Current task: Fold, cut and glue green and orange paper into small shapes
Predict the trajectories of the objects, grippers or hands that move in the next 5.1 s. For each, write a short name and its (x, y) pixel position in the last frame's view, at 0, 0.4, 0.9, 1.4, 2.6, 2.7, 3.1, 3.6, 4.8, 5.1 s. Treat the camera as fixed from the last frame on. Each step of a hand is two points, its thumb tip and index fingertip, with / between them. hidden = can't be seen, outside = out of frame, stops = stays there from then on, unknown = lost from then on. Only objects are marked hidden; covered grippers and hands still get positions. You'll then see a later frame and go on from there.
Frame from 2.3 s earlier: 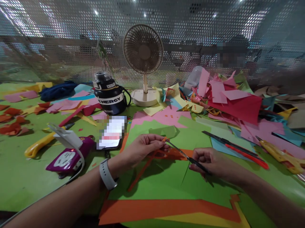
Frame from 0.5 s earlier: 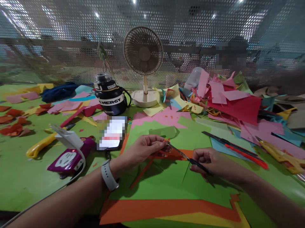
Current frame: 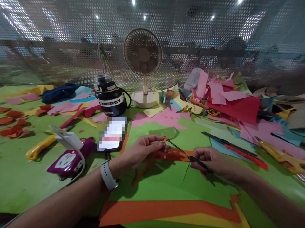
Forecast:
black scissors: (190, 158) (190, 158) (191, 159) (190, 159) (198, 144) (198, 146) (201, 146) (202, 147) (202, 150) (202, 150)
thin orange paper strip: (148, 162) (149, 162) (150, 162) (149, 164) (139, 154) (137, 155) (144, 145) (144, 121) hidden hidden
left hand: (165, 144)/(165, 142) (165, 145)/(166, 141) (165, 143)/(165, 141) (166, 144)/(166, 142) (165, 145)/(167, 140) (164, 144)/(164, 140) (163, 129)/(160, 130) (150, 104)/(150, 104) (160, 146)/(155, 141) (160, 145)/(155, 140)
right hand: (187, 169)/(197, 166) (187, 169)/(196, 166) (187, 171)/(195, 168) (186, 171)/(196, 167) (194, 148)/(203, 149) (198, 149)/(204, 148) (202, 148)/(206, 148) (205, 149)/(207, 149) (292, 163)/(277, 155) (289, 162)/(273, 154)

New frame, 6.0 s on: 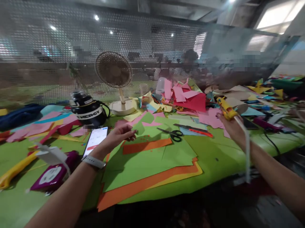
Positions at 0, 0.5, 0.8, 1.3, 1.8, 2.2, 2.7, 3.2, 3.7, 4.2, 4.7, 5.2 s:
yellow glue gun: (186, 116) (161, 107) (161, 111) (163, 111) (158, 118) (155, 121) (154, 124) stops
small folded green paper: (144, 124) (146, 129) (143, 131) (144, 127) (135, 123) (132, 122) (134, 123) stops
left hand: (139, 132)/(135, 134) (142, 137)/(136, 136) (142, 135)/(135, 134) (138, 129)/(137, 120) (136, 125)/(133, 119) (134, 124)/(128, 117) (134, 126)/(129, 121) (135, 126)/(132, 124) stops

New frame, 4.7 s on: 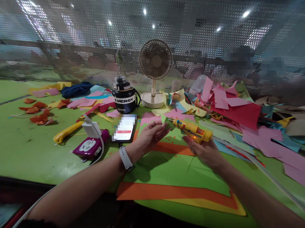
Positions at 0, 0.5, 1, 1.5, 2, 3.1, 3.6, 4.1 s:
yellow glue gun: (193, 130) (192, 130) (192, 131) (192, 131) (192, 131) (203, 130) (247, 158) (260, 154)
small folded green paper: (169, 124) (169, 124) (169, 124) (169, 124) (170, 124) (163, 120) (163, 119) (161, 118)
left hand: (165, 125)/(163, 123) (165, 126)/(163, 123) (166, 126)/(163, 123) (167, 126)/(163, 124) (167, 126)/(163, 124) (158, 119)/(154, 117) (153, 122)/(155, 117) (153, 121)/(154, 113)
right hand: (182, 137)/(180, 131) (182, 138)/(180, 132) (182, 137)/(181, 130) (181, 137)/(180, 132) (181, 137)/(178, 132) (200, 144)/(197, 136) (258, 168)/(244, 154) (273, 166)/(258, 152)

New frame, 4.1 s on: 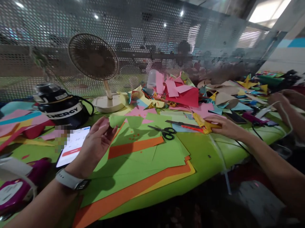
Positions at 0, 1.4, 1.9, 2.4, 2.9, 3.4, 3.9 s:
yellow glue gun: (203, 124) (211, 115) (210, 116) (209, 118) (194, 117) (178, 126) (173, 127)
small folded green paper: (119, 120) (122, 123) (122, 124) (123, 125) (133, 131) (135, 135) (135, 135)
pink paper sheet: (204, 111) (204, 111) (204, 111) (204, 111) (204, 111) (204, 111) (199, 121)
right hand: (210, 129)/(202, 122) (210, 123)/(210, 115) unknown

